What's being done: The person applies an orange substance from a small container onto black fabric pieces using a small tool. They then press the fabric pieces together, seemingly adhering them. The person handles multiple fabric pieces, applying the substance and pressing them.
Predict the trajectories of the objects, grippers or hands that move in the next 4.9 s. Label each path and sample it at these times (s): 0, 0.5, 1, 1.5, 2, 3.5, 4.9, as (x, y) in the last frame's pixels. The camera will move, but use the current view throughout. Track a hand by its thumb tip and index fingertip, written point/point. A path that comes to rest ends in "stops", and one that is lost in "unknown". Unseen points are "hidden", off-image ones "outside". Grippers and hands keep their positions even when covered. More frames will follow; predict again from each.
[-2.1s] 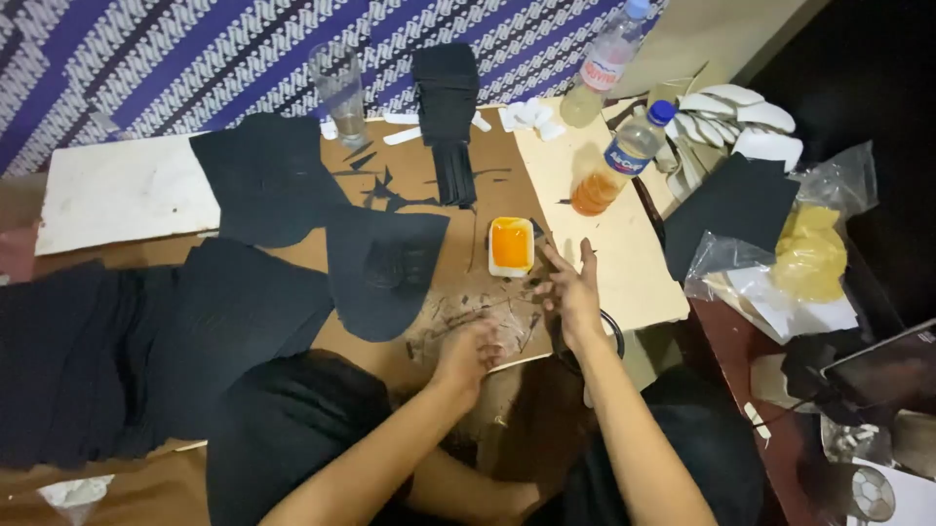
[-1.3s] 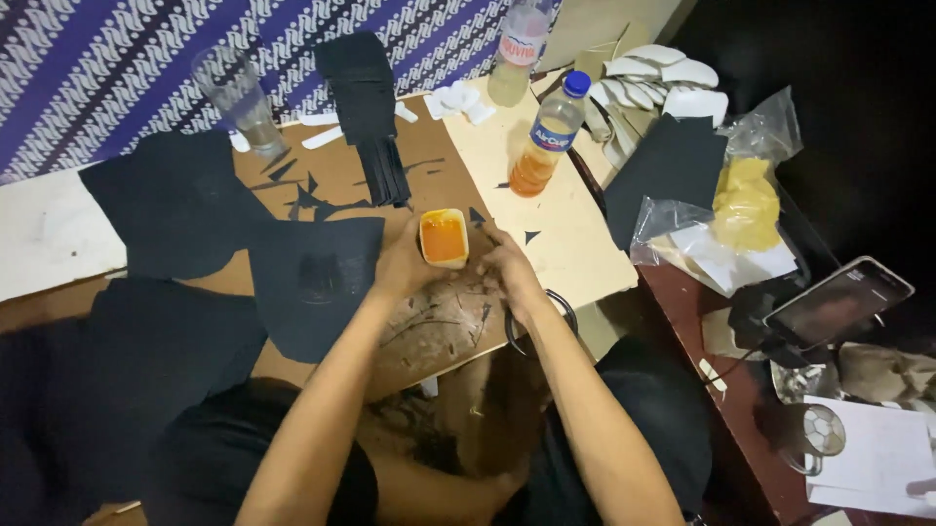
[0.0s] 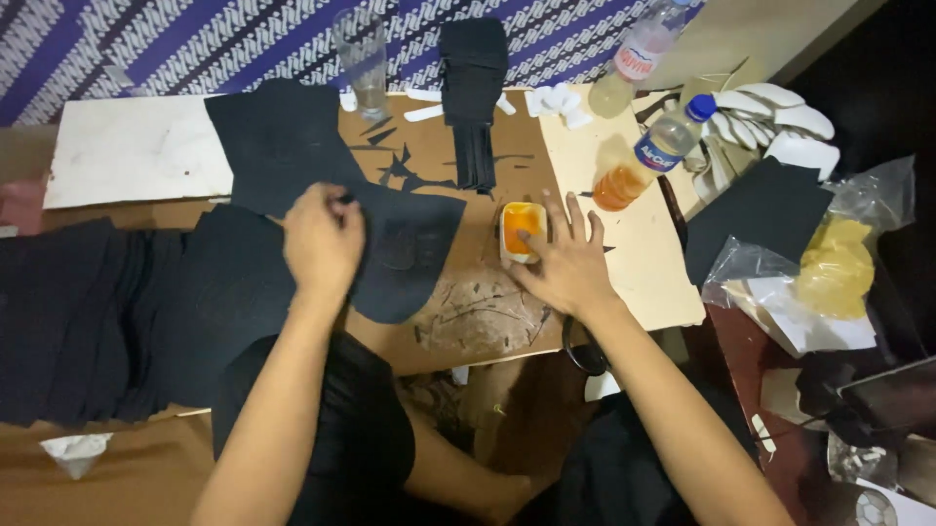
black fabric piece with glossy logo: (401, 245) (406, 249) (381, 164) (376, 144) (468, 218) (475, 213) (461, 217)
left hand: (360, 210)/(348, 202) (373, 222)/(338, 218) (359, 185)/(359, 170) (312, 174)/(365, 155) (464, 281)/(461, 262) (459, 250)/(472, 219) (447, 242)/(462, 217)
right hand: (507, 269)/(518, 238) (511, 244)/(516, 235) (529, 269)/(537, 256) (531, 268)/(549, 253) (554, 223)/(663, 154) (499, 276)/(491, 240) (496, 284)/(477, 251)

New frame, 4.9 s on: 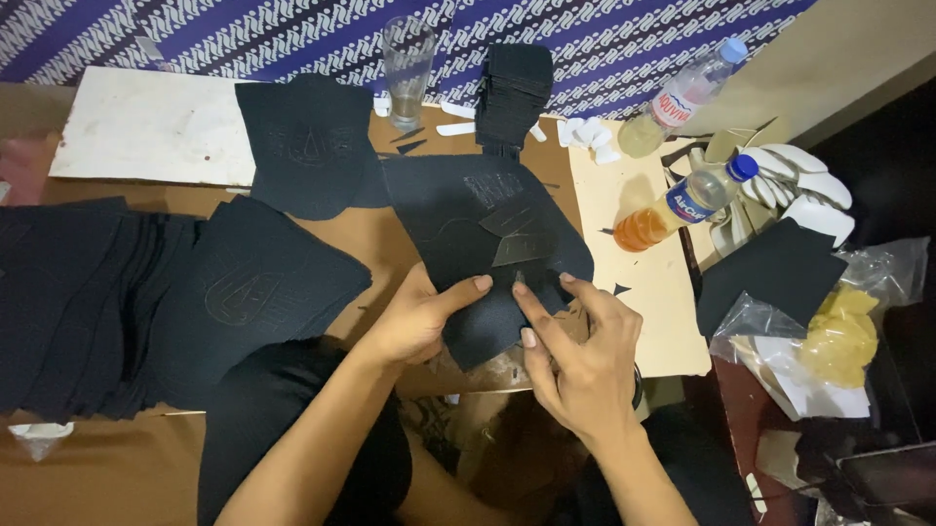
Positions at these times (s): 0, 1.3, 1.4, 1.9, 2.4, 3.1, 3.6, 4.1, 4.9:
right hand: (534, 328)/(519, 291) (538, 338)/(535, 283) (535, 339)/(532, 283) (529, 344)/(517, 294) (528, 352)/(515, 300) (537, 328)/(533, 281) (544, 333)/(543, 289) (538, 327)/(532, 295) (551, 341)/(544, 301)

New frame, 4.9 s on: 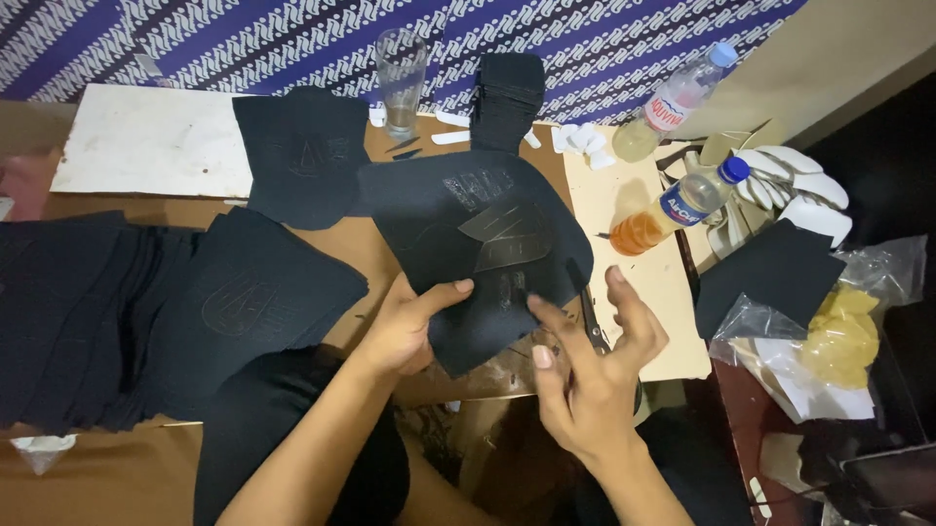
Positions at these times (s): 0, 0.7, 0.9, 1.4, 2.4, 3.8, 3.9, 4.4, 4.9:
black fabric piece with glossy logo: (486, 245) (494, 247) (496, 246) (485, 241) (446, 217) (484, 253) (485, 254) (483, 251) (430, 197)
left hand: (466, 280)/(480, 243) (465, 278)/(482, 259) (464, 279)/(479, 255) (461, 280)/(472, 252) (429, 273)/(434, 228) (461, 283)/(476, 258) (460, 282)/(475, 257) (458, 285)/(468, 257) (408, 260)/(416, 209)
right hand: (541, 344)/(534, 305) (548, 352)/(525, 305) (550, 355)/(526, 309) (569, 350)/(556, 297) (562, 291)/(550, 283) (545, 340)/(519, 313) (544, 339)/(520, 311) (554, 351)/(533, 331) (560, 286)/(559, 265)

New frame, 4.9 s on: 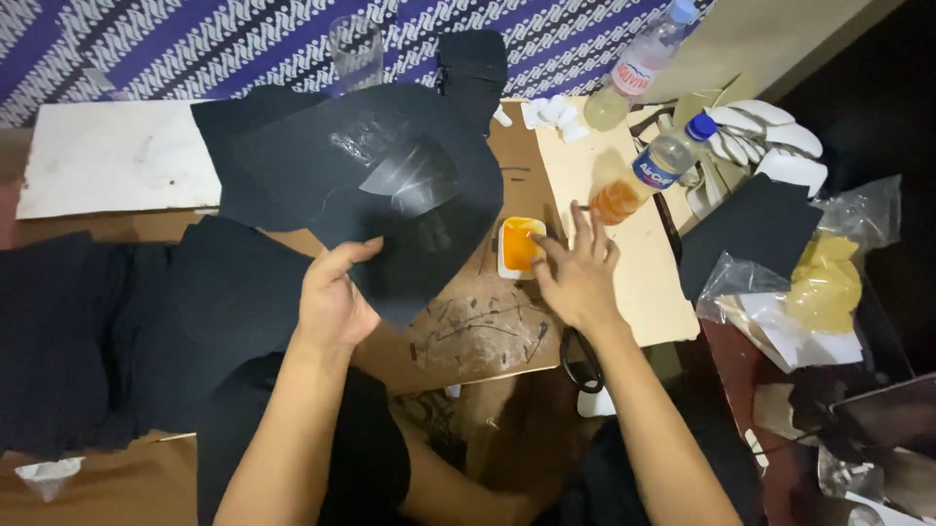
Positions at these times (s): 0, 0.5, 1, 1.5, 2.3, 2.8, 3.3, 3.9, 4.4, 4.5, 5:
black fabric piece with glossy logo: (395, 186) (398, 195) (411, 209) (465, 244) (496, 235) (490, 247) (485, 249) (481, 251) (481, 251) (481, 251) (468, 242)
left hand: (380, 251)/(383, 199) (374, 261)/(382, 210) (371, 262)/(392, 219) (403, 283)/(433, 244) (471, 296)/(491, 270) (433, 295)/(505, 311) (499, 309)/(517, 307) (494, 306)/(503, 291) (488, 304)/(492, 309) (486, 300)/(498, 302) (489, 297)/(522, 304)
right hand: (539, 263)/(537, 242) (538, 263)/(531, 255) (546, 294)/(547, 286) (617, 255)/(675, 191) (589, 237)/(732, 199) (525, 294)/(511, 272) (519, 294)/(505, 268) (513, 297)/(494, 277) (504, 306)/(492, 279) (503, 306)/(492, 277) (525, 316)/(523, 264)

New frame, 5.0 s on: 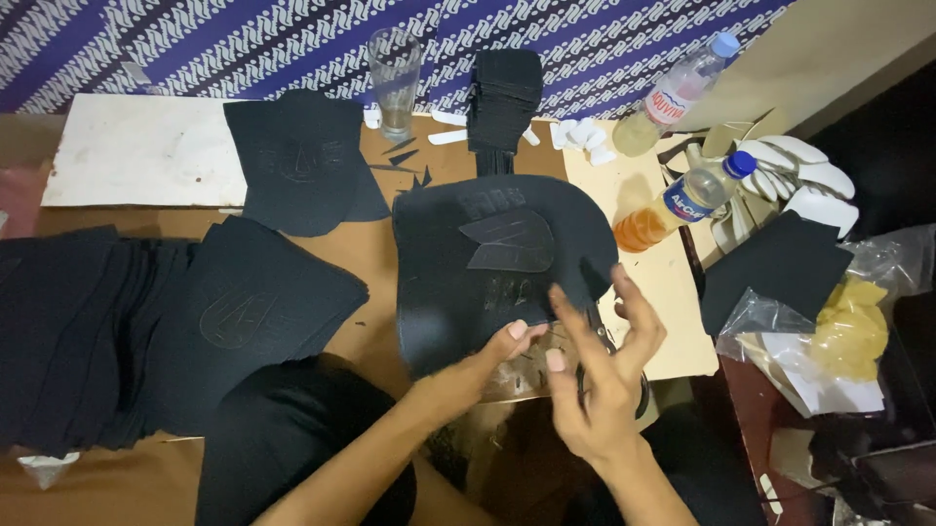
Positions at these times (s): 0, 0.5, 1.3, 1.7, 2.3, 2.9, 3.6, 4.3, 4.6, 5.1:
black fabric piece with glossy logo: (497, 263) (495, 262) (493, 261) (490, 250) (538, 313) (520, 290) (406, 444) (415, 284) (331, 261) (299, 161)
left hand: (517, 323)/(546, 330) (517, 325)/(553, 331) (503, 314)/(533, 326) (475, 317)/(514, 302) (462, 326)/(486, 271) (482, 306)/(465, 239) (365, 392)/(403, 373) (303, 342)/(325, 291) (350, 267)/(353, 269) (314, 202)/(294, 200)
right hand: (559, 350)/(559, 295) (544, 346)/(537, 292) (541, 346)/(532, 300) (631, 361)/(661, 327) (626, 348)/(713, 249) (576, 322)/(660, 269) (542, 366)/(622, 253) (486, 324)/(564, 244) (441, 312)/(523, 236) (492, 305)/(556, 237)

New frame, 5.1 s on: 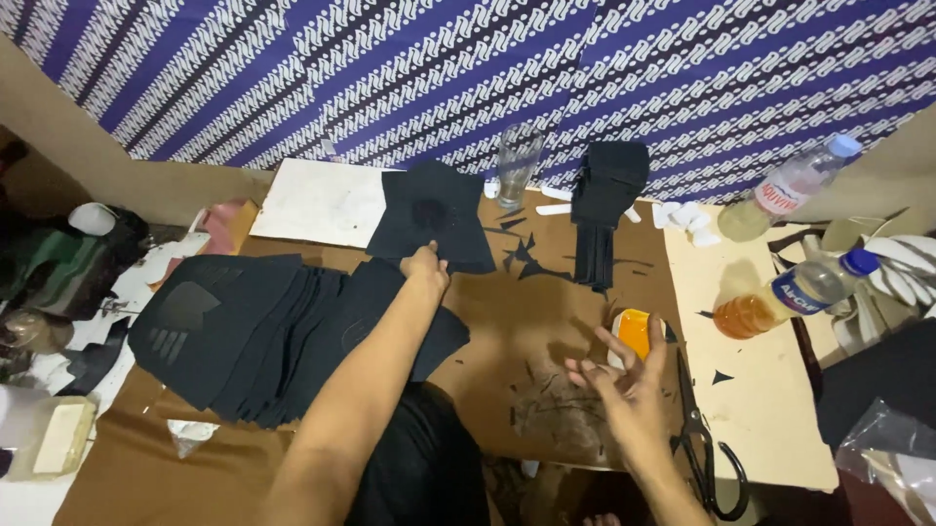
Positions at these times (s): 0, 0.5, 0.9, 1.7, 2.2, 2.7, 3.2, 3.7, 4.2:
black fabric piece with glossy logo: (431, 222) (447, 233) stops
left hand: (436, 256)/(419, 252) (585, 356)/(573, 324) (658, 384)/(637, 313) (625, 383)/(612, 286) (449, 281)/(447, 241) (430, 223)/(427, 218) (439, 246)/(422, 244) (386, 323)/(334, 317) (372, 348)/(309, 339)
right hand: (592, 366)/(658, 313) (682, 367)/(690, 339) (680, 364)/(672, 350) (776, 420)/(797, 387) (733, 414)/(758, 380) (726, 415)/(751, 376) (724, 416)/(749, 378) (658, 391)/(655, 357) (645, 353)/(632, 348)

